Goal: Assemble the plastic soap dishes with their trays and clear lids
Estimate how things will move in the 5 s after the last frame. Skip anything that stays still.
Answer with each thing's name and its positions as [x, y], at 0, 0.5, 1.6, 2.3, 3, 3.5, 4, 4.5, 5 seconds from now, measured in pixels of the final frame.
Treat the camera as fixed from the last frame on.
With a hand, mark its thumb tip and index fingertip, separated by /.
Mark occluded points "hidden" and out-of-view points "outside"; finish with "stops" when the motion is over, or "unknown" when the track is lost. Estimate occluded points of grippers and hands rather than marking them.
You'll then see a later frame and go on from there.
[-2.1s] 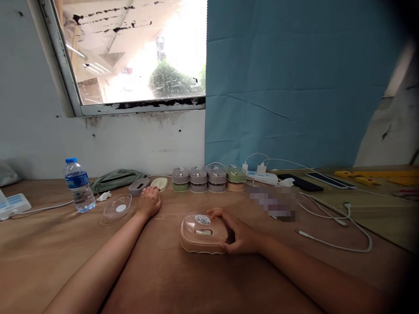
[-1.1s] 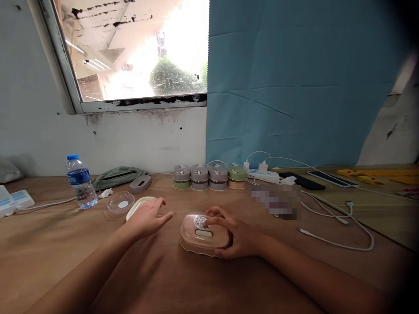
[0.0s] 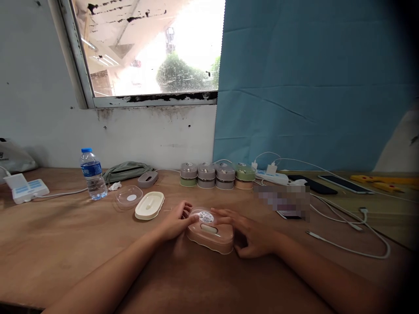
pink soap dish with clear lid: [210, 232] [181, 199] [170, 177] stops
cream soap dish tray: [150, 205] [154, 201] [155, 206] [197, 221] [208, 222] [213, 221] [212, 231] [210, 232] [209, 231]
grey slotted soap dish body: [148, 179] [148, 179] [148, 179] [148, 179] [152, 178] [153, 160] [211, 216] [210, 219] [208, 218]
clear lid with round sticker: [129, 198] [129, 198] [129, 198] [129, 198] [129, 198] [129, 198] [129, 198] [129, 198] [145, 190]
left hand: [197, 215]/[193, 208] [156, 212]/[155, 206] [155, 218]/[157, 216] [144, 198]/[148, 193] [150, 188]/[149, 178] [159, 172]/[155, 165] [190, 226]/[197, 220] [157, 193]/[158, 187] [153, 189]/[152, 182]
right hand: [240, 247]/[214, 224] [190, 215]/[182, 198] [171, 196]/[166, 186] [218, 233]/[212, 230] [225, 237]/[221, 233] [223, 235]/[217, 222] [225, 235]/[218, 209] [223, 237]/[213, 215] [223, 236]/[213, 213]

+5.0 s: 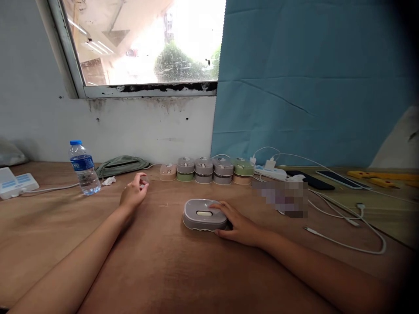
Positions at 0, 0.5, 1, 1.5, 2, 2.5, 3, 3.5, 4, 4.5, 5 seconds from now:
grey slotted soap dish body: [205, 215] [202, 214] [202, 213] [202, 213] [204, 214] [203, 215] [205, 218] [206, 222] [197, 230] [176, 183] [168, 165]
clear lid with round sticker: [139, 185] [200, 197] [205, 203] [205, 206] [204, 207] [204, 208] [205, 211] [206, 215] [197, 226] [177, 178] [169, 159]
left hand: [148, 184]/[147, 177] [181, 193]/[175, 190] [194, 217]/[188, 221] [200, 237]/[207, 235] [188, 210]/[183, 195] [194, 227]/[188, 199] [195, 234]/[187, 200] [194, 229]/[190, 205] [184, 218]/[191, 208] unknown
right hand: [219, 232]/[210, 209] [218, 227]/[219, 193] [218, 217]/[221, 199] unknown

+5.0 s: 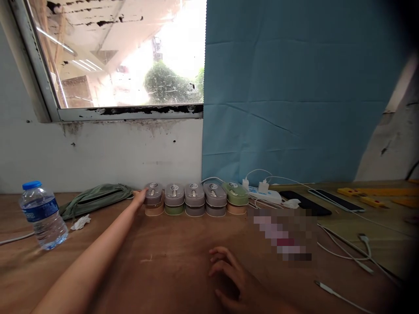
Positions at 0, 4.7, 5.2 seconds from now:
left hand: [148, 188]/[143, 189] [153, 261]/[156, 256] [158, 251]/[161, 250]
right hand: [223, 293]/[213, 280] outside [200, 263]/[202, 268]

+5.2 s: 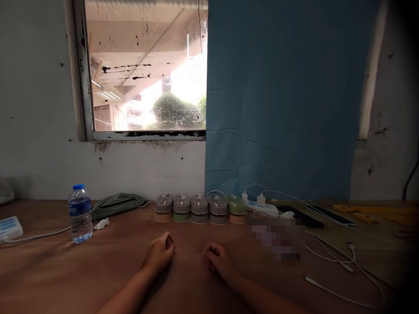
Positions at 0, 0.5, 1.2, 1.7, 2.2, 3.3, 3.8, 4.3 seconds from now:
grey slotted soap dish body: [164, 205] [164, 205] [164, 205] [166, 203] [156, 201] [203, 265] stops
clear lid with round sticker: [164, 200] [164, 200] [164, 200] [166, 199] [155, 196] [203, 256] [206, 253] [224, 237]
left hand: [170, 246]/[172, 245] [167, 249]/[170, 249] [161, 216]/[154, 205] [169, 206]/[161, 199] [161, 205]/[148, 200] [192, 289]/[189, 241] [190, 291]/[189, 241] [199, 290]/[193, 247]
right hand: [205, 253]/[207, 257] [215, 261]/[218, 267] [220, 253]/[225, 260] [220, 255]/[224, 260] [221, 255]/[225, 261] [216, 270]/[213, 246] [213, 270]/[213, 240] [224, 243]/[229, 230]

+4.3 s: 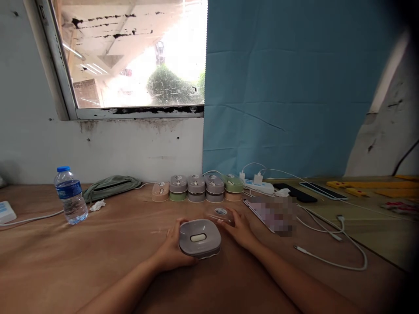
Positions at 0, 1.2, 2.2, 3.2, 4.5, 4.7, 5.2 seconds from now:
cream soap dish tray: hidden [190, 241] [190, 241] [192, 241] [122, 214] [122, 213] [118, 217]
grey slotted soap dish body: [199, 238] [133, 204] [136, 195] stops
clear lid with round sticker: [221, 214] [219, 218] [219, 218] [219, 217] [219, 207] [219, 207] [226, 205]
left hand: [195, 262]/[190, 224] [140, 209]/[125, 206] [139, 200]/[128, 195] [172, 200]/[176, 195] [130, 219]/[114, 213] [131, 216]/[115, 211] [151, 210]/[150, 198]
right hand: [220, 220]/[225, 207] [214, 256]/[202, 251] [212, 251]/[204, 251] [225, 225]/[224, 206] [232, 212]/[229, 216] [234, 210]/[229, 214] [243, 202]/[228, 213]

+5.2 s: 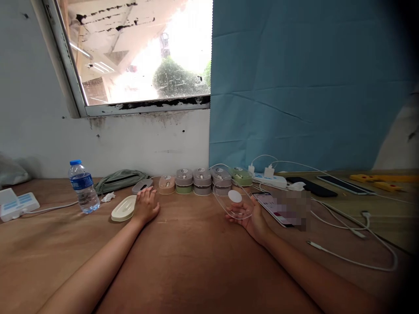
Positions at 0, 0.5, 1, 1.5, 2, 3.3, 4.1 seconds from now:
pink soap dish with clear lid: [166, 184] [167, 184] [177, 212] [205, 233] [209, 242] [204, 233] [202, 232]
clear lid with round sticker: [232, 197] [233, 196] [232, 198] [228, 202] [201, 210] [162, 189] [163, 187]
left hand: [157, 202]/[156, 191] [170, 193]/[165, 179] [181, 226]/[175, 204] [188, 248]/[196, 226] [205, 249]/[209, 229] [159, 197]/[165, 192] [174, 203]/[175, 196]
right hand: [250, 195]/[234, 205] [251, 196]/[233, 204] [250, 196]/[231, 202] [239, 200]/[237, 199] [219, 217]/[219, 207] [219, 230]/[216, 224] [217, 234]/[214, 234]

